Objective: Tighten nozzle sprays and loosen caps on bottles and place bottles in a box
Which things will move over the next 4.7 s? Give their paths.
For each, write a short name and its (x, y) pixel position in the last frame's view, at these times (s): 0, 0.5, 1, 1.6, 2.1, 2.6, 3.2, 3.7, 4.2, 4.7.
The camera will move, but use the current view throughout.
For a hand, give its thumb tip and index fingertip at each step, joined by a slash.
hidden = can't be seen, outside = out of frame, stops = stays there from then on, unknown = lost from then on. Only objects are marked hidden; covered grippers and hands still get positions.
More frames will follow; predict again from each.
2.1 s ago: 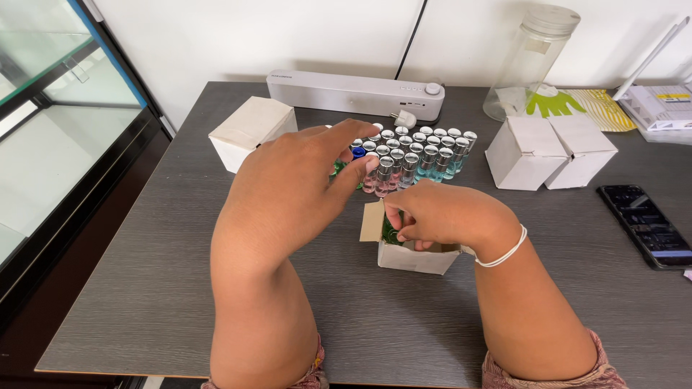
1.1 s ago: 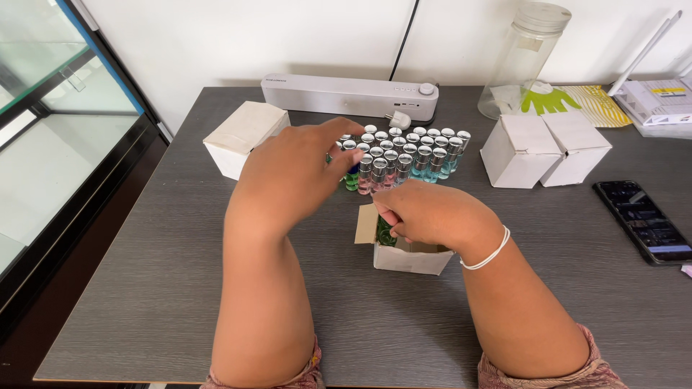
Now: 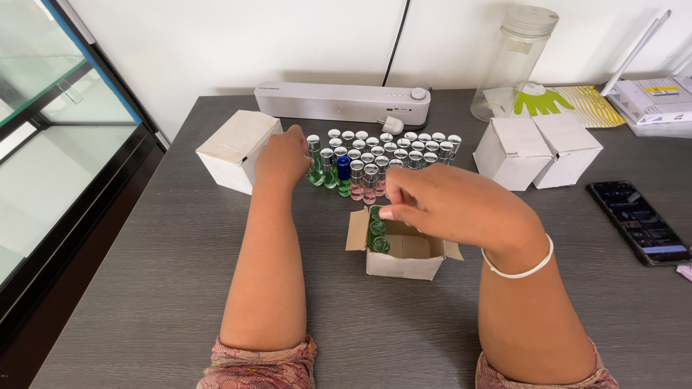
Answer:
green glass perfume spray bottle: hidden (385, 157) (387, 161) (382, 145) (381, 154) (371, 164) (370, 166) (374, 186) (376, 154) (377, 166)
silver bottle cap: hidden (371, 109) (383, 87) (372, 101) (377, 106) (358, 103) (358, 110) (372, 125) (366, 99) (372, 102)
left hand: (309, 161)/(303, 153) (395, 113)/(379, 86) (391, 83)/(414, 61) (373, 70)/(423, 79) (380, 78)/(440, 105) (378, 88)/(422, 70) (384, 102)/(436, 91) (395, 128)/(458, 97) (399, 102)/(372, 109) (374, 88)/(389, 93)
right hand: (391, 211)/(408, 212) (400, 143)/(387, 96) (389, 135)/(370, 147) (370, 159)/(373, 177) (372, 155)/(366, 184) (370, 157)/(352, 185) (367, 165)/(347, 188) (372, 191)/(348, 209) (359, 168)/(353, 157) (374, 173)/(358, 188)

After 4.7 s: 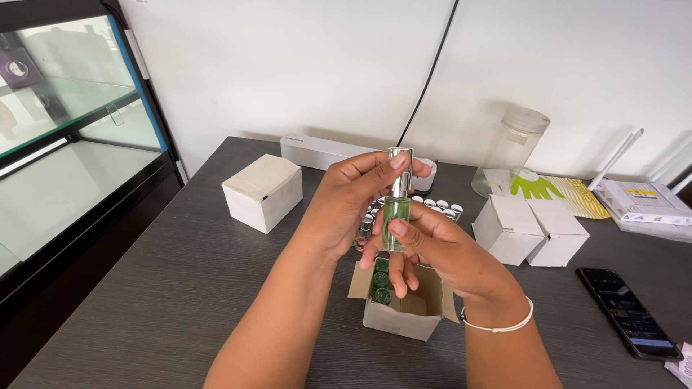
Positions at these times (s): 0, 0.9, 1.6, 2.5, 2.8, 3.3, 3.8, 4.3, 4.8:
green glass perfume spray bottle: (397, 216) (421, 195) (410, 198) (405, 191) (403, 195) (395, 187) (397, 194) (396, 199) (422, 193)
silver bottle cap: (400, 165) (382, 186) hidden (370, 179) (370, 184) (359, 176) (371, 183) (386, 213) (399, 239)
left hand: (405, 155)/(413, 160) (389, 160)/(383, 168) (423, 169)/(431, 186) (415, 161)/(397, 185) (410, 165)/(422, 174) (402, 155)/(390, 180) (412, 165)/(422, 171) (408, 162)/(424, 177) (394, 164)/(412, 193)
right hand: (394, 222)/(376, 233) (421, 201)/(394, 208) (406, 206)/(390, 213) (392, 215)/(397, 209) (399, 215)/(380, 194) (392, 219)/(392, 194) (390, 220)/(388, 213) (435, 197)/(415, 191) (432, 187)/(417, 167)

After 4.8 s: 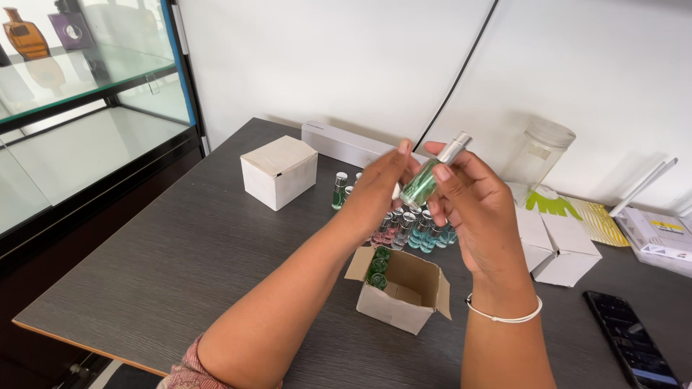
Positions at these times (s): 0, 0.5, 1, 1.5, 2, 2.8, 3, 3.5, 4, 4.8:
green glass perfume spray bottle: (428, 176) (429, 191) (411, 195) (403, 192) (404, 188) (404, 192) (404, 189) (409, 189) stops
silver bottle cap: (399, 217) (408, 243) (397, 243) (393, 250) (390, 242) (385, 245) (386, 243) (387, 241) (391, 248) (388, 243)
left hand: (405, 144)/(419, 177) (406, 185)/(447, 217) (393, 193)/(428, 212) (373, 194)/(428, 217) (391, 198)/(416, 206) (374, 192)/(409, 226) (377, 193)/(413, 215) (391, 200)/(417, 201) (384, 198)/(425, 218) (388, 197)/(420, 203)
right hand: (438, 168)/(427, 150) (438, 164)/(417, 158) (412, 174)/(402, 165) (414, 171)/(399, 165) (409, 171)/(399, 162) (418, 171)/(401, 162) (414, 167)/(402, 158) stops

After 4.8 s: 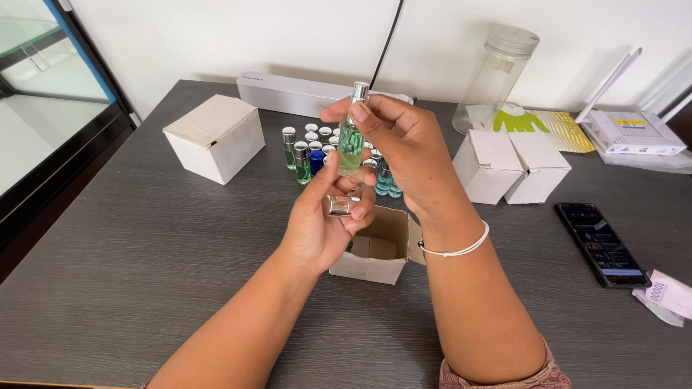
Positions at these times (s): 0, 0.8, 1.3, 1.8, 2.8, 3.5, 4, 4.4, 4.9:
green glass perfume spray bottle: (351, 139) (345, 153) (331, 143) (331, 143) (322, 142) (335, 149) (342, 154) (367, 168) (375, 163)
silver bottle cap: (341, 205) (341, 206) (329, 198) (329, 199) (324, 198) (332, 204) (334, 207) (349, 219) hidden
left hand: (330, 151)/(371, 151) (325, 149)/(375, 160) (312, 145)/(357, 145) (314, 146)/(354, 147) (305, 144)/(347, 146) (318, 150)/(360, 152) (315, 151)/(368, 162) (342, 161)/(390, 179) (362, 170)/(385, 171)
right hand: (350, 104)/(333, 106) (339, 119)/(323, 119) (476, 100)/(505, 94) (547, 132)/(588, 146) (560, 143)/(586, 155) (556, 89)/(549, 87) (378, 144)/(368, 125) (376, 144)/(375, 136) (384, 145)/(390, 134)

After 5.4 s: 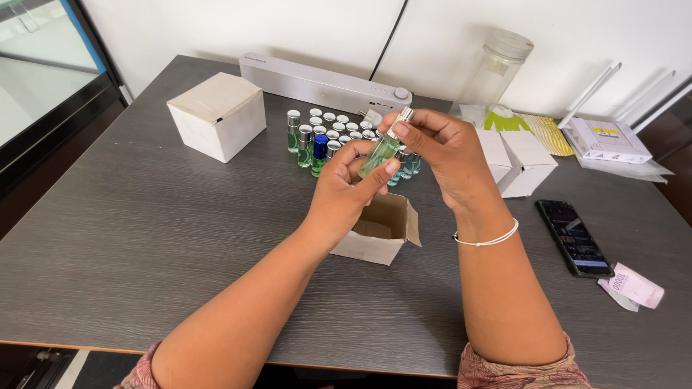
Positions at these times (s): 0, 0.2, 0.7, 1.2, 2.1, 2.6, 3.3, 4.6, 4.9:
green glass perfume spray bottle: (384, 150) (385, 152) (397, 151) (390, 141) (387, 149) (380, 139) (398, 104) (416, 89) (390, 90)
silver bottle cap: hidden hidden (373, 211) (369, 195) (363, 200) (365, 189) hidden hidden hidden
left hand: (395, 166)/(389, 154) (396, 167)/(393, 157) (373, 158)/(415, 180) (384, 154)/(400, 154) (383, 156)/(400, 161) (373, 132)/(391, 146) (389, 126)/(375, 140) (427, 107)/(436, 109) (409, 102)/(396, 109)
right hand: (390, 125)/(386, 117) (390, 129)/(383, 124) (410, 121)/(390, 124) (399, 120)/(389, 116) (390, 127)/(374, 122) (388, 114)/(375, 109) (412, 65)/(380, 66) (437, 49)/(405, 50) (385, 57)/(377, 37)

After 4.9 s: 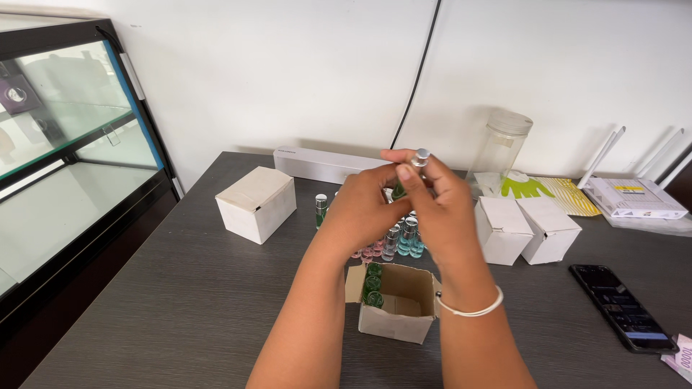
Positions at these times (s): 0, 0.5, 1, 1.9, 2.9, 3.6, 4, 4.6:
green glass perfume spray bottle: (404, 186) (420, 185) (433, 205) (426, 196) (436, 188) (477, 189) (477, 184) (458, 177)
silver bottle cap: hidden hidden hidden hidden (405, 214) (413, 235) hidden hidden
left hand: (422, 194)/(412, 198) (438, 215)/(431, 217) (429, 240)/(424, 248) (436, 221)/(404, 217) (446, 208)/(417, 215) (458, 193)/(458, 214) (463, 204)/(463, 200) (456, 196)/(442, 186)
right hand: (397, 164)/(389, 148) (440, 153)/(405, 148) (450, 172)/(415, 179) (436, 165)/(410, 171) (453, 161)/(422, 157) (519, 151)/(473, 164) (506, 161)/(474, 161) (492, 148)/(449, 140)

